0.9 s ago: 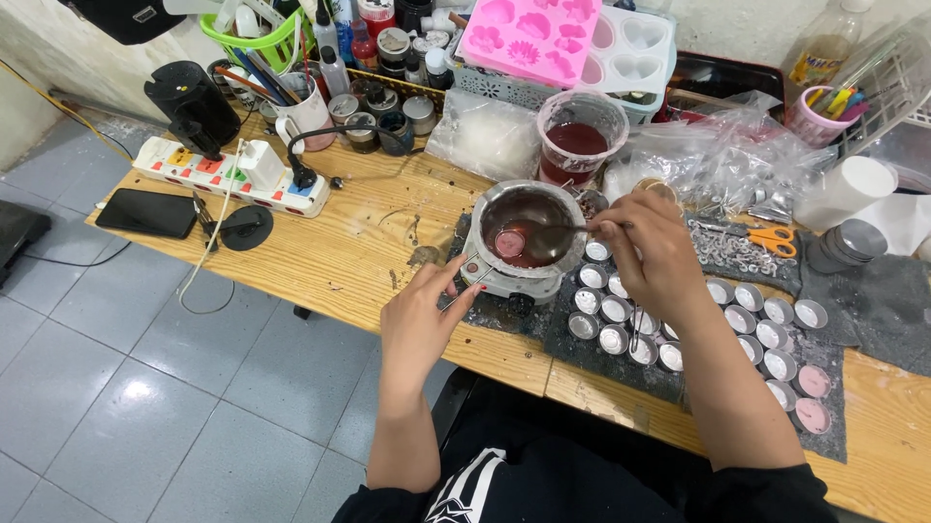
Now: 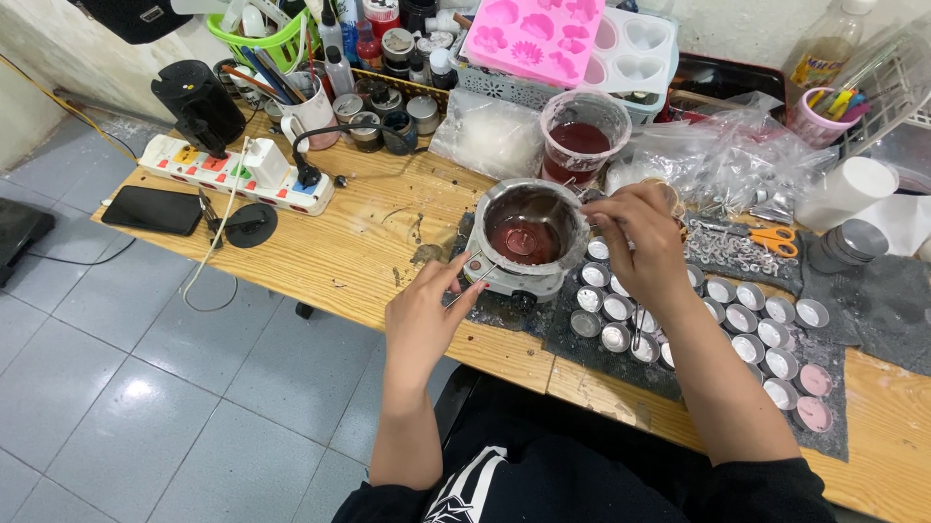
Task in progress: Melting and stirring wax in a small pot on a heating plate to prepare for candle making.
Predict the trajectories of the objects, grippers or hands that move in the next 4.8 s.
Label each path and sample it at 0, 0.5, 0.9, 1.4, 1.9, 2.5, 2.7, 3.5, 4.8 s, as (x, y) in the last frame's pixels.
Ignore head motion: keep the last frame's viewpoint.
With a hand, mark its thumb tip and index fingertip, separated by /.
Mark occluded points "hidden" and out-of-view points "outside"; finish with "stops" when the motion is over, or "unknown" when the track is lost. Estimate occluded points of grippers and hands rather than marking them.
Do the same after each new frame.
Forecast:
metal spoon: (570, 211) (554, 229) (561, 229) (549, 220) (576, 198) (566, 216) (562, 228) (570, 214) (581, 232)
right hand: (595, 213)/(589, 207) (576, 235)/(572, 228) (586, 227)/(578, 224) (579, 233)/(571, 226) (599, 221)/(593, 213) (587, 232)/(582, 225) (579, 237)/(575, 230) (581, 232)/(577, 224) (628, 198)/(609, 210)

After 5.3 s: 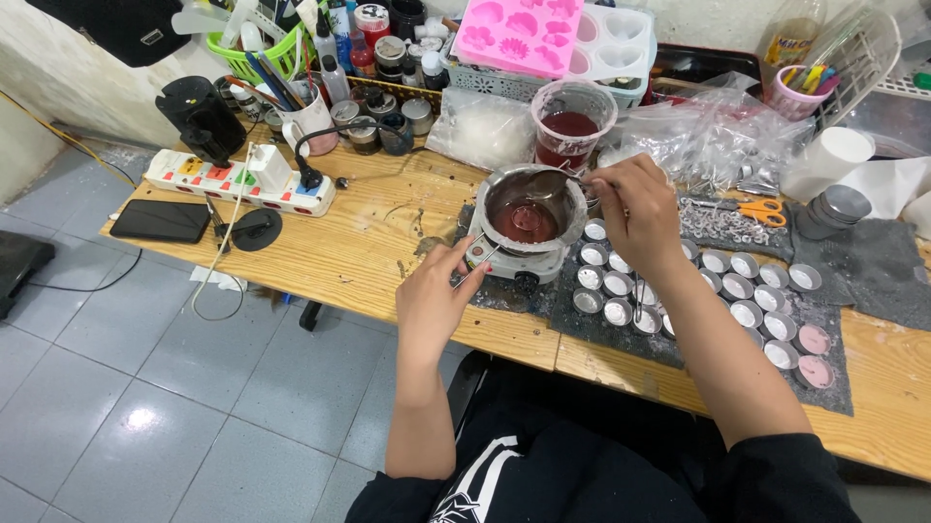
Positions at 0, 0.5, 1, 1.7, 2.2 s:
metal spoon: (570, 177) (571, 198) (568, 228) stops
metal tweezers: (639, 295) (639, 295) (639, 295) (659, 233) (560, 180)
right hand: (594, 178)/(591, 180) (582, 198)/(580, 195) (641, 210)/(644, 215) (652, 244)/(661, 253) (583, 184)/(583, 171)

